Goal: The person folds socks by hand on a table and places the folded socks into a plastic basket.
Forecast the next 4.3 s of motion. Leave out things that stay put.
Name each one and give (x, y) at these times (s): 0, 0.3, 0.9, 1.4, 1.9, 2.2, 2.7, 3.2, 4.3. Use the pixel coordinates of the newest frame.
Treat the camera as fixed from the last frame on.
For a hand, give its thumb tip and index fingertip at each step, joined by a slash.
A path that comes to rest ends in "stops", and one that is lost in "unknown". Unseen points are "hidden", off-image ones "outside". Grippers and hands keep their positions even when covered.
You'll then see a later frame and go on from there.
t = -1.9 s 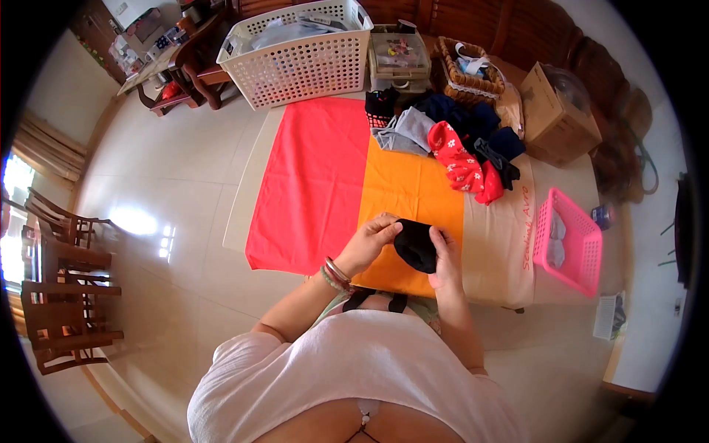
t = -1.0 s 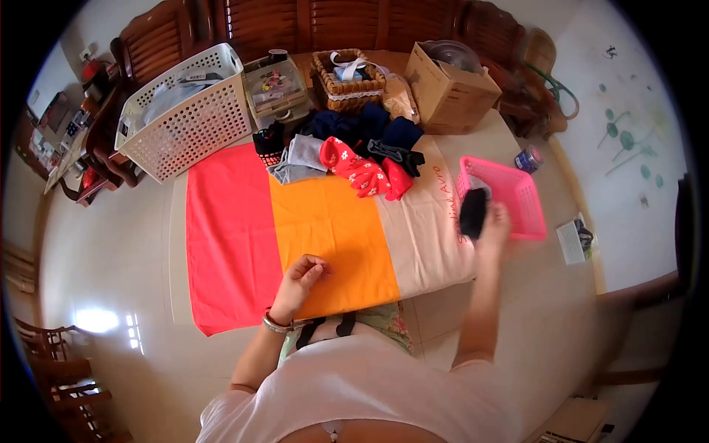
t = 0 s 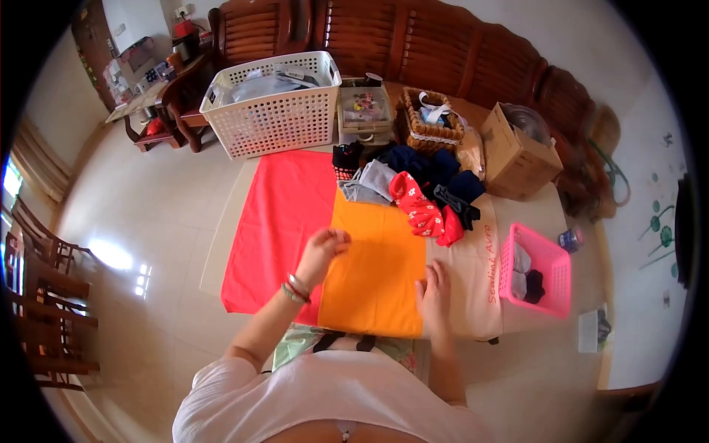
black socks with pink grips: (347, 161) (347, 161) (327, 170) (376, 264) (387, 264) (353, 273) (362, 275) stops
left hand: (339, 238)/(343, 235) (337, 169)/(325, 165) (317, 173)/(322, 166) (354, 259)/(364, 248) (362, 273)/(355, 256) (344, 277)/(349, 265) (336, 268)/(343, 256) (280, 326)/(288, 329) (290, 337)/(292, 332)
right hand: (420, 281)/(428, 270) (419, 281)/(427, 269) (419, 280)/(427, 269) (379, 279)/(382, 260) (386, 278)/(397, 262) (359, 298)/(364, 283) (387, 282)/(382, 271) (383, 278)/(389, 268) (392, 276)/(393, 268)

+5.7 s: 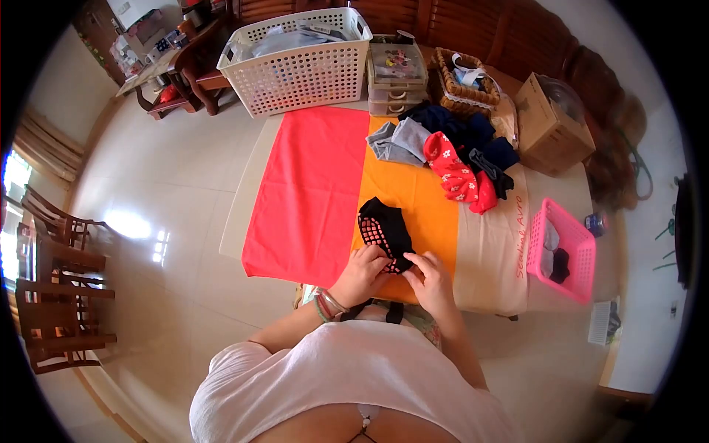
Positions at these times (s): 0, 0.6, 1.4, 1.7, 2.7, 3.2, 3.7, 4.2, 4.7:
black socks with pink grips: (385, 234) (383, 227) (386, 231) (384, 234) (374, 240) (382, 241) (382, 258) (388, 232) (379, 228)
left hand: (386, 274)/(388, 261) (380, 257)/(385, 245) (377, 256)/(380, 247) (375, 260)/(380, 246) (377, 252)/(364, 231) (375, 237)/(372, 227) (378, 255)/(386, 248) (372, 224)/(385, 215) (369, 230)/(378, 215)
right hand: (408, 272)/(410, 254) (393, 234)/(402, 228) (393, 226)/(399, 212) (390, 226)/(396, 219) (384, 257)/(381, 253) (389, 245)/(394, 241) (402, 227)/(398, 237) (399, 230)/(401, 225) (383, 252)/(393, 241)

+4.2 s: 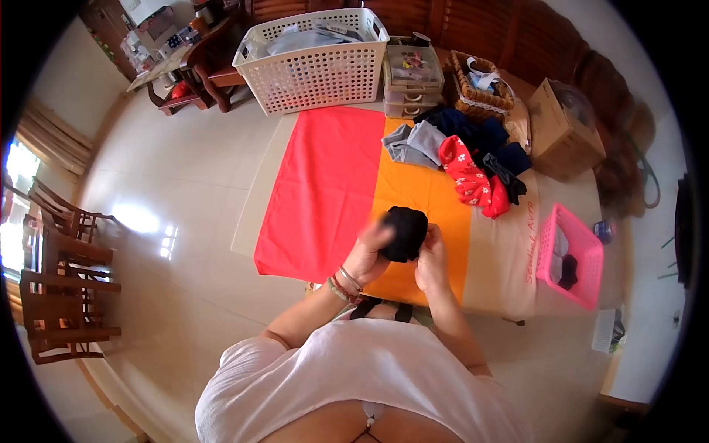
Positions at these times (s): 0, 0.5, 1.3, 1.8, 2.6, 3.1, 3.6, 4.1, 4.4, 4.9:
black socks with pink grips: (403, 234) (394, 230) (402, 197) (395, 199) (421, 236) (428, 253) (573, 240) (571, 240) (571, 243) (570, 249)
left hand: (388, 226)/(401, 218) (384, 231)/(393, 217) (387, 208)/(396, 185) (404, 212)/(396, 187) (404, 233)/(411, 230) (418, 257)/(416, 249) (417, 266)/(419, 263) (417, 265)/(420, 262) (418, 266)/(420, 262) (415, 261)/(418, 253)
right hand: (413, 233)/(416, 227) (398, 254)/(408, 243) (406, 229)/(417, 221) (395, 241)/(404, 240) (417, 238)/(419, 228) (419, 269)/(431, 245) (573, 241)/(575, 239) (571, 243)/(576, 247) (580, 220)/(585, 217) (469, 169)/(476, 158)

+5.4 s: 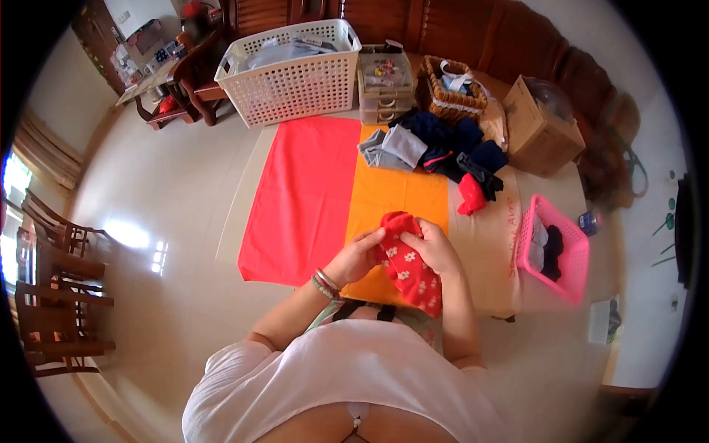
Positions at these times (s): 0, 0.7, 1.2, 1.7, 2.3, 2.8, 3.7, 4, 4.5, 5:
red socks with white flowers: (409, 262) (386, 247) (385, 247) (376, 239) (377, 244) (380, 239) (393, 259) (379, 244) (381, 239) (387, 249)
left hand: (379, 230)/(396, 230) (348, 220)/(359, 208) (342, 218)/(361, 211) (337, 217)/(359, 209) (348, 221)/(351, 213) (365, 213)/(360, 202) (371, 256)/(373, 252) (383, 268)/(379, 245) (372, 245)/(369, 233) (369, 233)/(373, 220)
right hand: (402, 233)/(399, 226) (406, 236)/(409, 235) (399, 236)/(403, 218) (373, 209)/(373, 199) (389, 262)/(398, 258) (393, 266)/(398, 255) (406, 256)/(399, 246) (393, 240)/(388, 231) (394, 240)/(399, 233) (389, 244)/(394, 231)

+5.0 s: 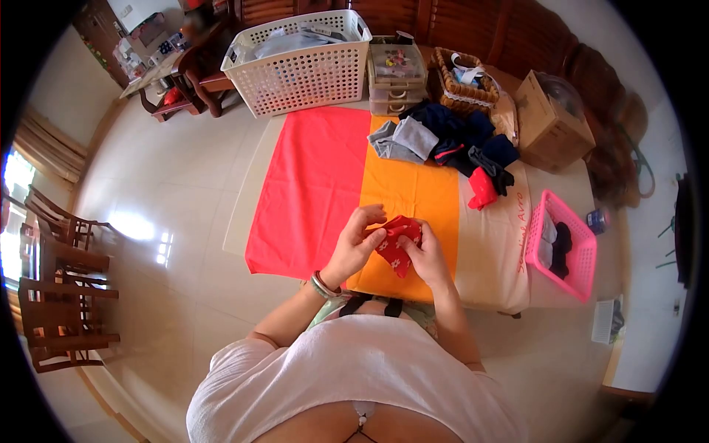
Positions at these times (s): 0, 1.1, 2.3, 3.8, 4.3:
red socks with white flowers: (398, 243) (399, 233) (376, 226) (393, 253) (571, 230)
left hand: (380, 226)/(385, 213) (388, 245)/(386, 240) (353, 188)/(390, 203) (396, 221)/(401, 229) (404, 238)/(404, 235)
right hand: (400, 237)/(405, 224) (393, 244)/(409, 231) (420, 237)/(420, 235) (403, 241)/(393, 224) (581, 216)/(590, 220)

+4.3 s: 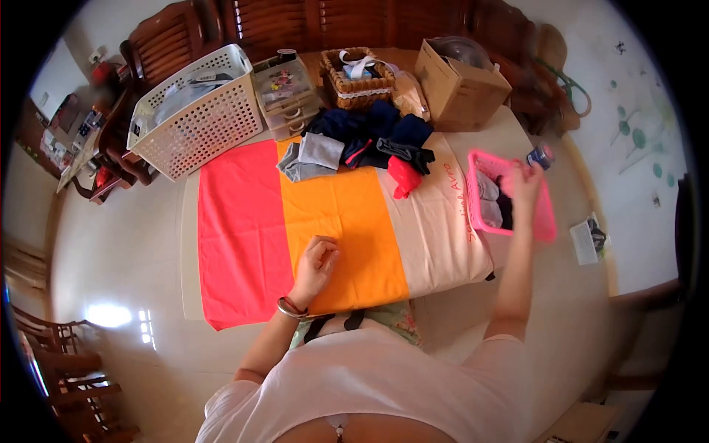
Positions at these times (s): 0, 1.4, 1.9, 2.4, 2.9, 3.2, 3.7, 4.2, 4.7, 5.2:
red socks with white flowers: (508, 183) (519, 209) stops
plain red socks: (403, 176) (404, 171) (337, 238) (334, 242) (338, 242) (318, 250) (319, 247) (316, 253) (328, 248) (331, 244)
left hand: (337, 253)/(336, 251) (336, 253)/(336, 251) (321, 247)/(321, 229) (329, 251)/(326, 233) (310, 243)/(314, 237) (291, 247)/(296, 242) (276, 252)/(279, 247) (266, 260)/(276, 257) (302, 262)/(303, 252) (317, 262)/(311, 244)
right hand: (516, 164)/(528, 163) (400, 185)/(415, 175) (359, 232)/(346, 229) (331, 262)/(340, 224) (355, 241)/(350, 233) (379, 228)/(377, 221) (355, 233)/(357, 226) (329, 261)/(329, 255) (324, 258)/(326, 249) (349, 232)/(348, 226)

